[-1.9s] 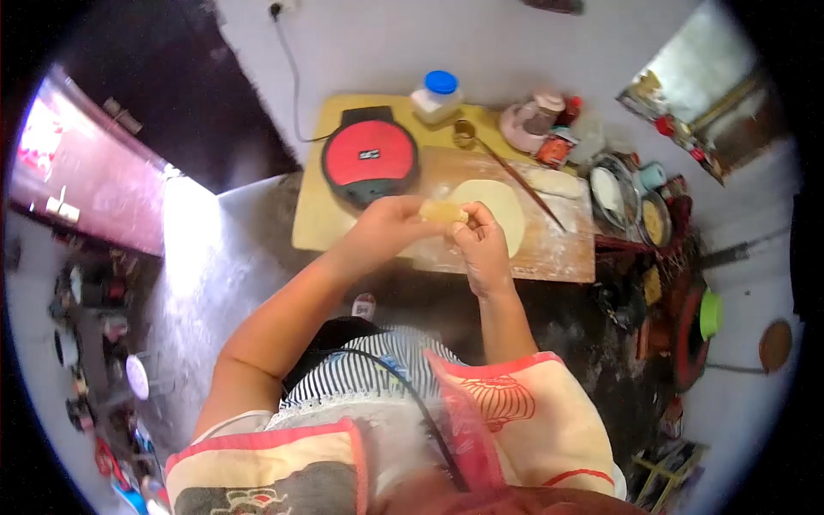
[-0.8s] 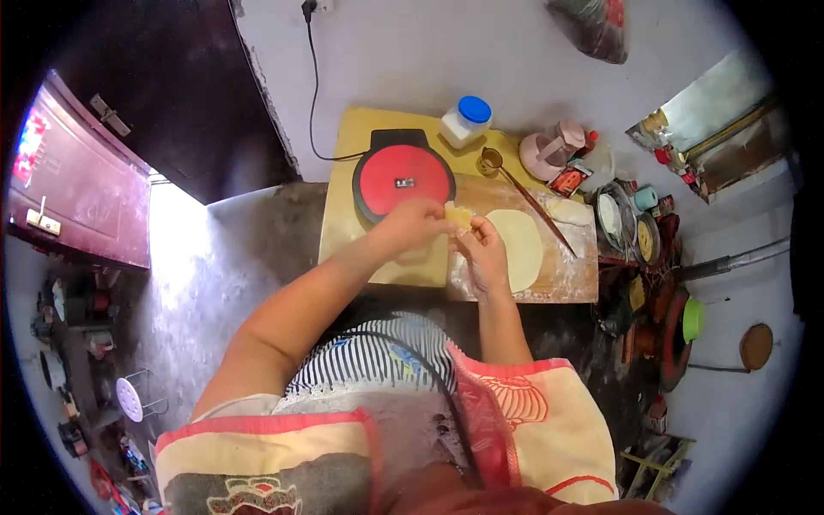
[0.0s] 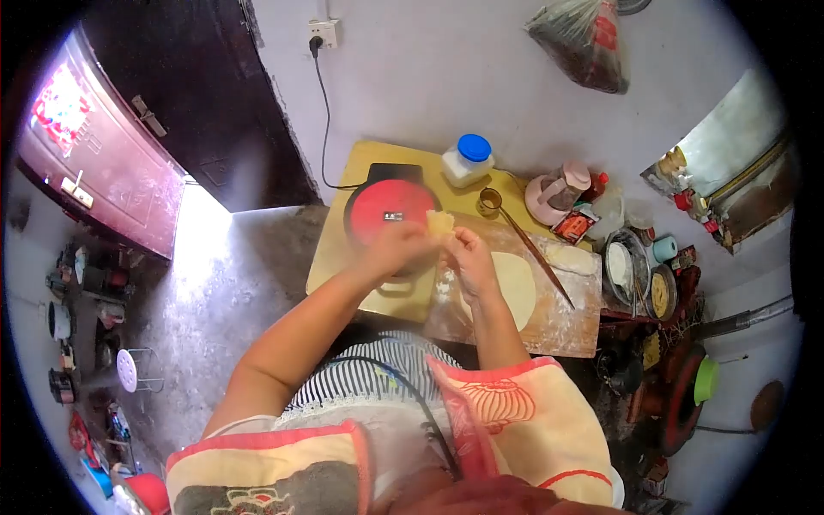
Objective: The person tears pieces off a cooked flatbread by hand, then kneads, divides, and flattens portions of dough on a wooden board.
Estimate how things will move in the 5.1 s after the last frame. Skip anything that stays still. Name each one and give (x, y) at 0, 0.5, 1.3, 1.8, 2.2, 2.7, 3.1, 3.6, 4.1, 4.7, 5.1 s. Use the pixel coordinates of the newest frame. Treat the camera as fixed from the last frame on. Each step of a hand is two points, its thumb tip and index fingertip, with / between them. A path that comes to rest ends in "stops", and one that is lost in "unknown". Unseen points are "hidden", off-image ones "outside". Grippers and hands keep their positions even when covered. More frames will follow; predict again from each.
small folded flatbread piece: (440, 225) (444, 222) (457, 235) (454, 240) (456, 238) (458, 235) (454, 241) (454, 237) (507, 346) hidden hidden
left hand: (435, 244)/(432, 246) (441, 238)/(442, 238) (445, 249)/(445, 248) (441, 245)/(443, 245) (440, 245)/(442, 244) (451, 234)/(446, 242) (448, 238)/(443, 244) (430, 223)/(429, 233) (424, 236)/(433, 230) (425, 188)/(449, 208) (435, 209)/(457, 227)
right hand: (446, 237)/(442, 236) (452, 238)/(450, 232) (458, 252)/(459, 246) (451, 253)/(451, 248) (453, 255)/(454, 250) (465, 250)/(468, 239) (458, 256)/(461, 244) (459, 251)/(462, 241) (497, 334)/(510, 304) (526, 296)/(533, 287) (452, 250)/(451, 242)

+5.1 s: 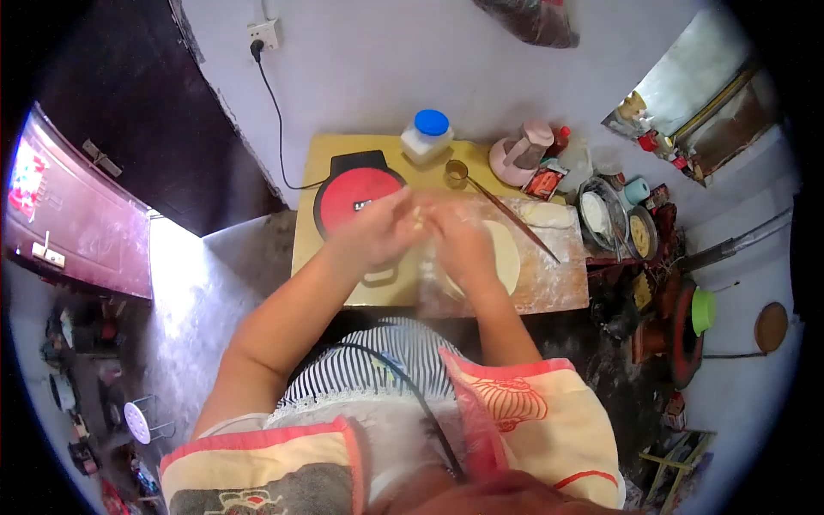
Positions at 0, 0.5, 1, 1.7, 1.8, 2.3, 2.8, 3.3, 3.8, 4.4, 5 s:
left hand: (407, 187)/(433, 201) (433, 223)/(447, 232) (461, 285)/(454, 294) (573, 325)/(566, 328) (592, 331)/(586, 335) (643, 366)/(636, 369) (667, 359)/(663, 361) (688, 318)/(684, 320) (690, 312)/(685, 314) (682, 298)/(684, 299) (688, 314)/(687, 317)
right hand: (433, 225)/(430, 217) (442, 244)/(443, 236) (462, 295)/(466, 291) (574, 327)/(576, 321) (594, 337)/(595, 329) (644, 373)/(646, 371) (669, 364)/(671, 363) (686, 322)/(688, 321) (687, 318)/(689, 317) (714, 305)/(712, 305) (728, 334)/(726, 333)

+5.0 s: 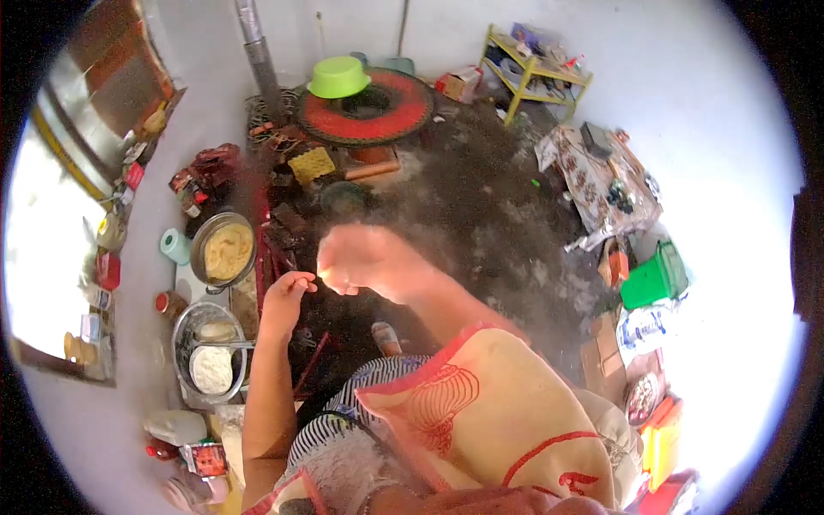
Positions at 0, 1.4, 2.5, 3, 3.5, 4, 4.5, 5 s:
large browned flatbread: (228, 250) (228, 250) (194, 269) (267, 492) outside outside outside outside
left hand: (304, 280)/(311, 278) (227, 325)/(234, 324) (200, 323)/(211, 319) (277, 501)/(270, 499) outside outside outside outside
right hand: (329, 274)/(326, 272) (240, 253)/(239, 255) (193, 248)/(192, 253) (269, 476)/(264, 484) outside outside outside outside

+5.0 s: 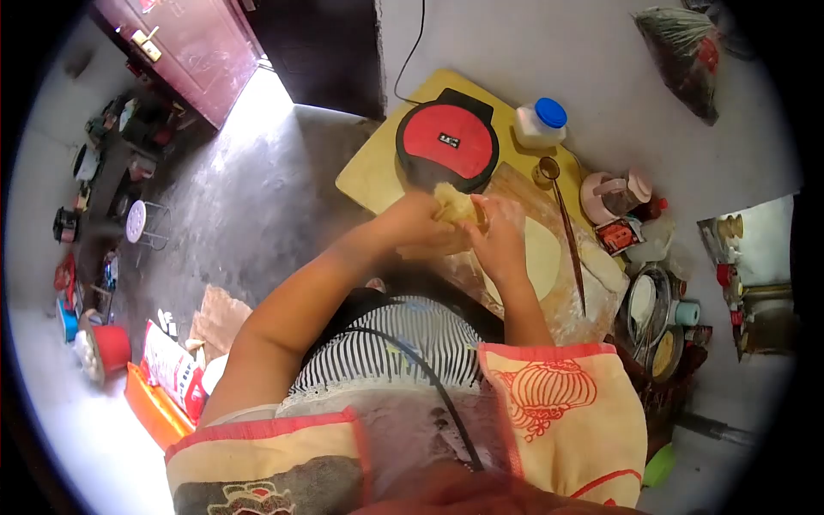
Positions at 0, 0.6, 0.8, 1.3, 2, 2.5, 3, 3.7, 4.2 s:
large browned flatbread: (447, 216) (461, 202) (478, 186) (510, 169) (498, 153) (496, 143) (499, 157) (520, 146) (512, 157)
thin flatbread strip: hidden hidden hidden hidden (568, 159) (533, 152) (536, 158) (539, 165) hidden
left hand: (451, 232)/(435, 225) (466, 217)/(450, 211) (477, 205)/(463, 197) (508, 190)/(499, 181) (496, 156)/(487, 153) (494, 141)/(489, 143) (507, 147)/(506, 152) (519, 152)/(508, 153) (514, 157)/(507, 157)
right hand: (468, 224)/(478, 199) (481, 209)/(492, 192) (497, 200)/(505, 188) (528, 191)/(534, 179) (571, 160)/(574, 158) (536, 154)/(537, 147) (533, 162)/(541, 162) (541, 174)/(549, 175) (531, 174)/(536, 163)

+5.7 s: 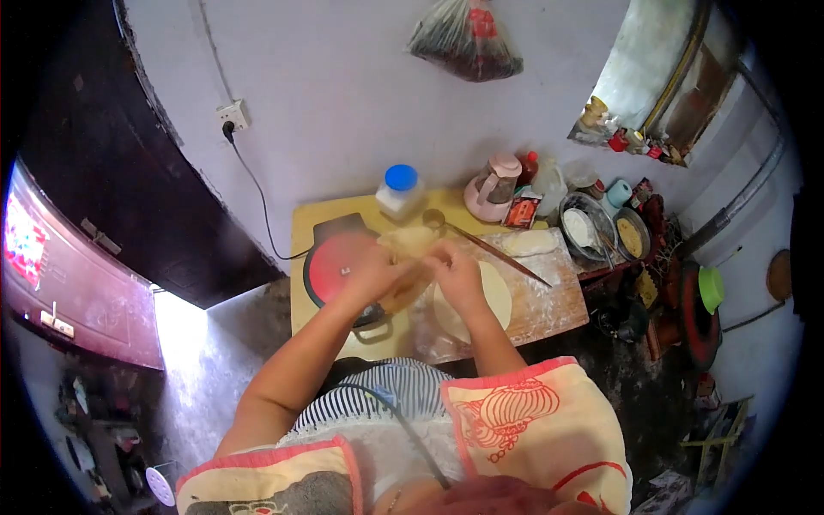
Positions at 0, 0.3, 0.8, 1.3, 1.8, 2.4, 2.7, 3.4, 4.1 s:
large browned flatbread: (408, 261) (406, 259) (405, 260) (405, 263) (403, 264) (404, 263) (403, 261) (390, 255) (377, 271)
left hand: (414, 267)/(405, 266) (414, 262)/(405, 260) (416, 265)/(408, 263) (414, 265)/(408, 260) (411, 267)/(405, 260) (413, 264)/(406, 256) (413, 261)/(404, 255) (399, 260)/(392, 253) (379, 268)/(375, 260)
right hand: (428, 260)/(432, 255) (426, 253)/(432, 248) (423, 258)/(429, 251) (431, 261)/(435, 251) (430, 261)/(433, 254) (427, 262)/(430, 252) (422, 256)/(424, 249) (412, 256)/(413, 248) (402, 264)/(404, 258)

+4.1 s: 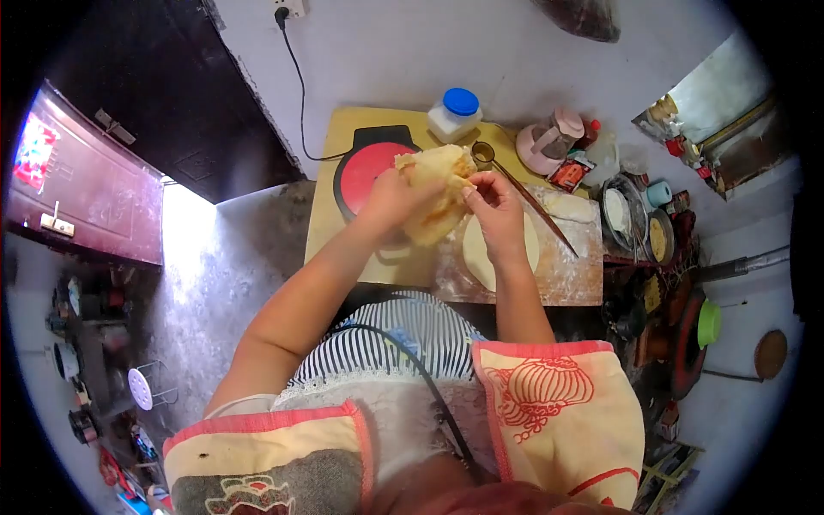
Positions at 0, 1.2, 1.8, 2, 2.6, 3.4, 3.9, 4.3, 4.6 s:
large browned flatbread: (434, 191) (437, 167) (453, 161) (459, 157) (464, 175) (447, 191) (442, 176) (401, 172) (392, 196)
thin flatbread strip: (463, 184) (489, 183) (550, 376) (552, 425) hidden hidden hidden hidden hidden
pale palm-sized flatbread piece: hidden hidden hidden hidden hidden hidden hidden (561, 169) (508, 192)
left hand: (436, 188)/(431, 177) (439, 174)/(433, 156) (453, 180)/(445, 159) (453, 183)/(455, 162) (452, 200)/(455, 179) (444, 192)/(434, 195) (437, 159)/(432, 163) (392, 156)/(399, 162) (387, 178)/(392, 186)
right hand: (466, 189)/(469, 183) (493, 194)/(501, 180) (547, 370)/(556, 337) (575, 423)/(574, 401) (486, 165)/(477, 157) (479, 164)/(476, 153) (509, 143)/(512, 135) (569, 175)/(568, 171) (522, 196)/(519, 186)

